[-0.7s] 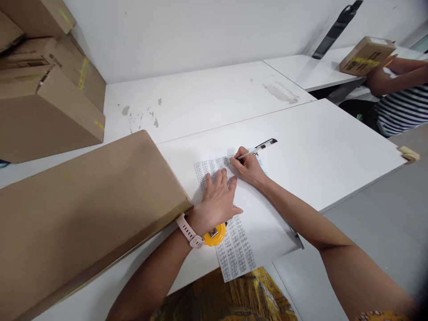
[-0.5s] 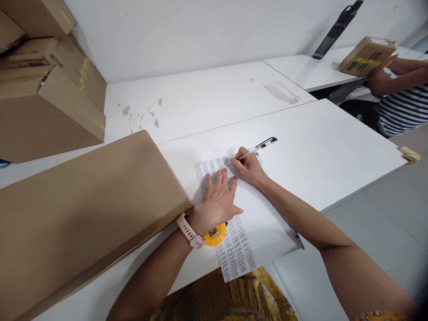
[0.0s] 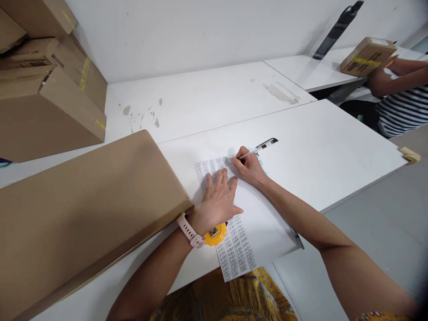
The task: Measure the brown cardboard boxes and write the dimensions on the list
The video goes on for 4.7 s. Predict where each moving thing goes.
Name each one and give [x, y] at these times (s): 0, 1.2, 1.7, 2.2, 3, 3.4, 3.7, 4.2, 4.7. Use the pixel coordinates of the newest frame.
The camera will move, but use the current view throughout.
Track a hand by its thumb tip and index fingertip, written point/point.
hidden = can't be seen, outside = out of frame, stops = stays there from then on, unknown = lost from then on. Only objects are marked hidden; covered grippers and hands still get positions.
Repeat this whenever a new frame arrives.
black and clear pen: [256, 149] [256, 149] [259, 171] [248, 177] [248, 177] [248, 177] [248, 177] [248, 177] hidden
yellow tape measure: [215, 234] [215, 234] [215, 234] [216, 225] outside hidden outside outside outside
left hand: [242, 209]/[234, 177] [242, 209]/[234, 178] [241, 210]/[234, 178] [219, 242]/[219, 206] outside unknown
right hand: [233, 159]/[238, 161] [233, 160]/[239, 161] [246, 159]/[237, 161] [248, 157]/[236, 152] outside [194, 184]/[208, 177] [147, 164]/[160, 161] [158, 158]/[158, 145] [167, 154]/[166, 141]

